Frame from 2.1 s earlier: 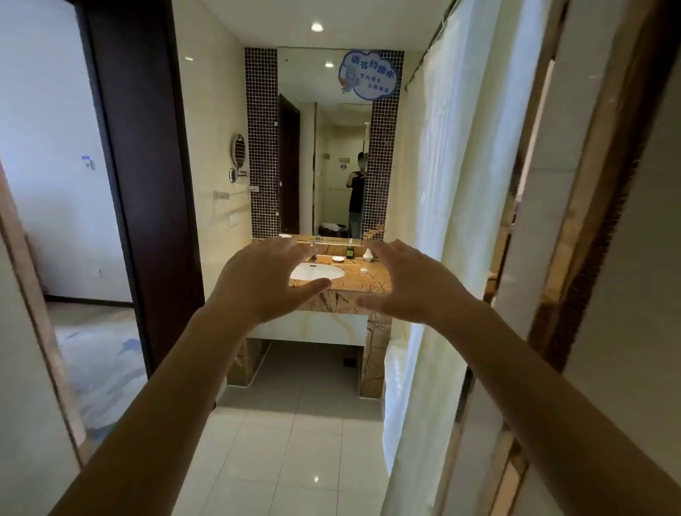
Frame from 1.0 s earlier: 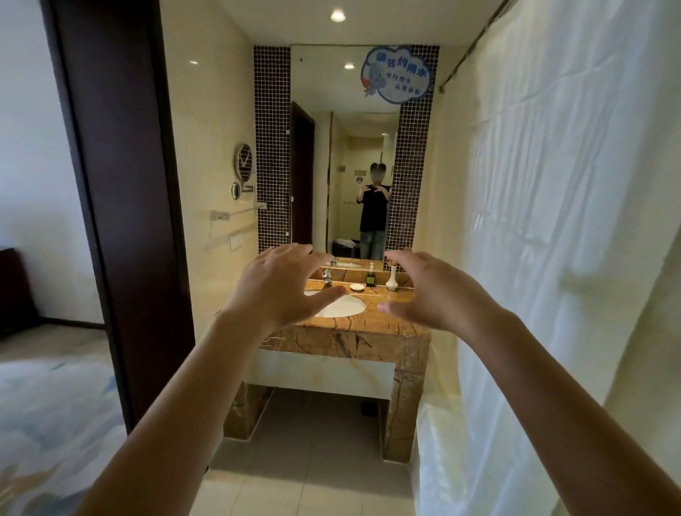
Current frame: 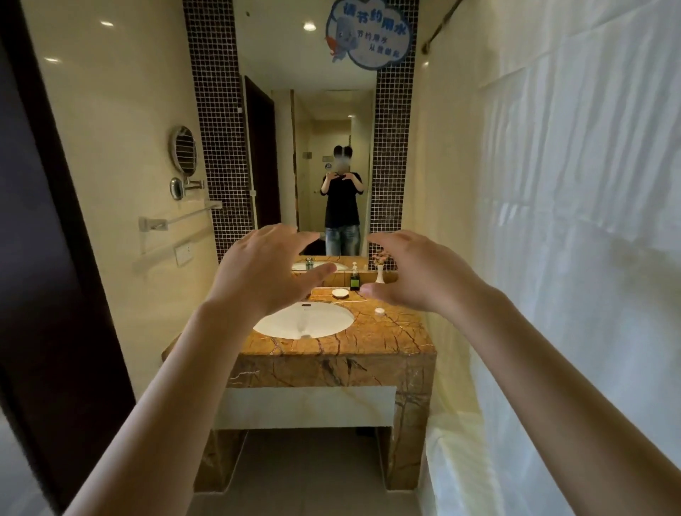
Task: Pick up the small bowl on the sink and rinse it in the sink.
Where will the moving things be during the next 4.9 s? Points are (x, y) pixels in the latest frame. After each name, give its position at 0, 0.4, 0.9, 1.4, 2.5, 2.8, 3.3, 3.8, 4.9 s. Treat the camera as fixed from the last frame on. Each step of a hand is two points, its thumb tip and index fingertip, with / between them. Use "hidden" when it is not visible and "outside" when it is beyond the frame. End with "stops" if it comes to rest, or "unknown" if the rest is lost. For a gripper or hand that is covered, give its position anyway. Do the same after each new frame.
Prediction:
left hand: (334, 264)/(314, 231) (318, 251)/(307, 228) (334, 225)/(321, 212) (339, 218)/(330, 207) (331, 200)/(326, 192) (331, 199)/(326, 193) (324, 196)/(320, 191) (325, 206)/(323, 202) (335, 287)/(333, 285)
right hand: (357, 287)/(366, 229) (338, 268)/(348, 223) (348, 239)/(353, 209) (348, 230)/(354, 206) (336, 204)/(341, 188) (337, 202)/(340, 187) (328, 201)/(333, 189) (329, 209)/(336, 198) (337, 294)/(342, 288)

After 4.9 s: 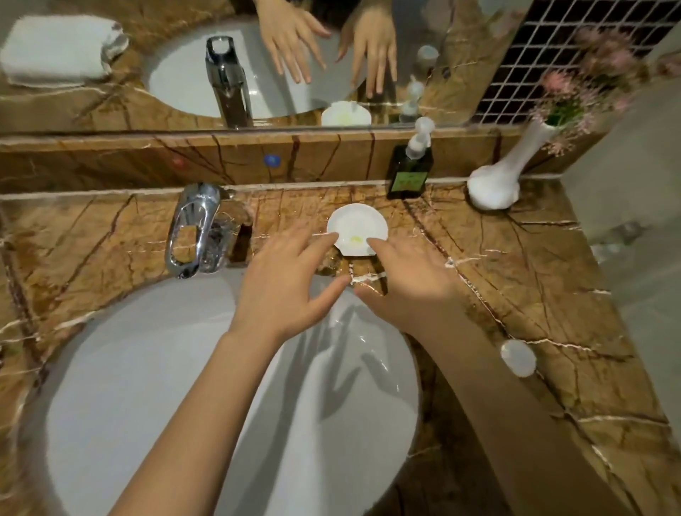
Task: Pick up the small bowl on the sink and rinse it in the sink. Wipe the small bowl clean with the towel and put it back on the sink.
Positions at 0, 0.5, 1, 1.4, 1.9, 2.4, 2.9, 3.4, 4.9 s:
small white bowl: (356, 229) (357, 230) (353, 242) (292, 307) (234, 367) (213, 359) (125, 351) (64, 364) (57, 333)
left hand: (346, 273)/(334, 237) (342, 269)/(332, 237) (303, 289)/(296, 256) (217, 366)/(213, 325) (142, 436)/(145, 388) (125, 425)/(125, 391) outside outside outside/(12, 372)
right hand: (353, 284)/(370, 236) (382, 237)/(384, 230) (380, 251)/(374, 242) (321, 321)/(315, 306) (256, 372)/(260, 367) (235, 357)/(234, 364) (144, 355)/(143, 350) (80, 365)/(76, 362) (72, 343)/(30, 313)

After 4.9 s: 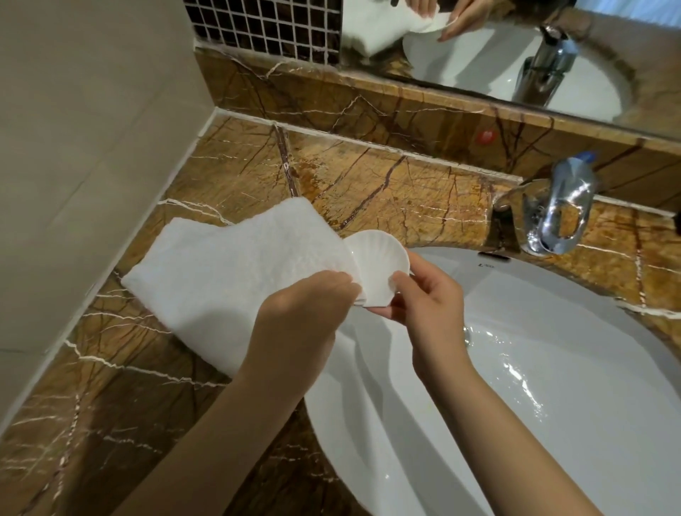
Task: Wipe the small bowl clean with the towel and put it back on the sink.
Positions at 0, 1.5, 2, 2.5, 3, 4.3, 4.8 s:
small white bowl: (375, 266) (325, 263) (327, 287) (338, 268) (353, 282) (372, 298) (376, 282)
white hand towel: (243, 285) (465, 285) (359, 316) (355, 328) (400, 362) (405, 333) (397, 345)
left hand: (333, 301)/(349, 289) (305, 269)/(307, 245) (320, 292)/(338, 273) (319, 278)/(334, 258) (330, 280)/(348, 269) (372, 281)/(371, 298) (367, 267)/(378, 269)
right hand: (398, 281)/(383, 239) (474, 242)/(484, 214) (367, 319)/(342, 281) (360, 324)/(346, 326) (388, 306)/(381, 288) (409, 276)/(401, 261) (417, 281)/(382, 249)

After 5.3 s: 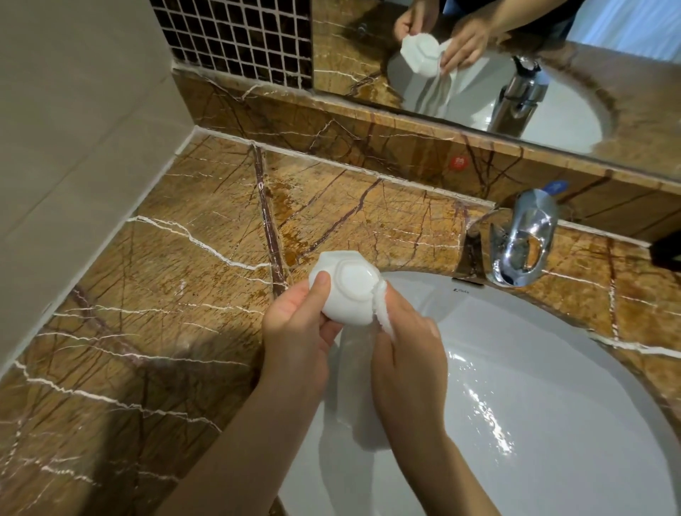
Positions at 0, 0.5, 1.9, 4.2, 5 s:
small white bowl: (347, 287) (334, 300) (330, 261) (98, 253) (611, 182)
white hand towel: (360, 378) (387, 372) (374, 382) (306, 312) (215, 297)
left hand: (325, 276)/(338, 269) (331, 314)/(343, 276) (317, 256)/(336, 278) (20, 285)/(52, 263) (534, 113)/(555, 109)
right hand: (385, 323)/(363, 287) (373, 309)/(362, 283) (365, 318)/(352, 311) (233, 244)/(266, 210) outside/(649, 217)

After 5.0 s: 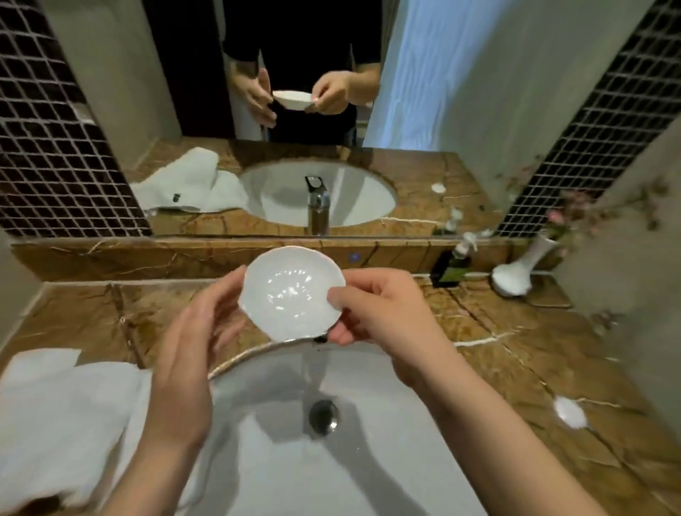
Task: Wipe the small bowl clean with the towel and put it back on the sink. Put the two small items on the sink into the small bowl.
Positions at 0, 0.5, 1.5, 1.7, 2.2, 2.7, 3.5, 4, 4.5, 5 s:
small white bowl: (293, 293) (463, 310) (423, 309) (429, 309) stops
small round translucent white item: (570, 412) (570, 412) (570, 412) (570, 412) (570, 412) (584, 425) (530, 384) (497, 372) (443, 314) (436, 309)
small round white wrapped soap: hidden hidden hidden hidden hidden hidden (578, 416) (556, 407) (523, 349) (492, 331)
left hand: (209, 293)/(247, 269) (443, 321)/(434, 300) (424, 340)/(413, 325) (428, 351)/(415, 334) (570, 404)/(544, 377) (626, 450)/(604, 418) (531, 399)/(555, 372) (497, 385)/(515, 360) (449, 322)/(449, 303) (440, 317)/(433, 300)
right hand: (335, 302)/(317, 304) (486, 316)/(478, 307) (444, 319)/(443, 304) (451, 315)/(453, 309) (621, 430)/(641, 407) (668, 474)/outside (570, 421)/(580, 388) (554, 409)/(551, 389) (516, 347)/(515, 325) (483, 328)/(484, 308)

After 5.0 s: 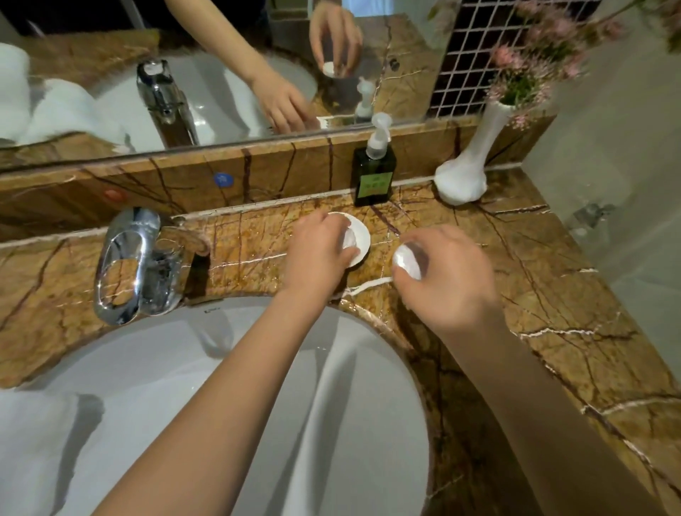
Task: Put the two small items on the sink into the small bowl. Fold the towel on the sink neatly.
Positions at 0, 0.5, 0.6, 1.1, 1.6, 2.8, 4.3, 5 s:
white hand towel: (38, 452) (38, 452) (38, 452) (38, 452) (38, 452) (38, 452) outside outside
small round white wrapped soap: (409, 262) (372, 238) (359, 233) (333, 233) (330, 234) hidden hidden hidden
left hand: (354, 248)/(345, 225) (344, 247)/(326, 215) (332, 245)/(314, 219) (292, 258)/(287, 243) (285, 230)/(281, 218) outside outside unknown
right hand: (398, 259)/(402, 228) (363, 241)/(366, 220) (348, 236)/(352, 210) (326, 239)/(328, 210) (324, 228)/(337, 190) outside outside unknown

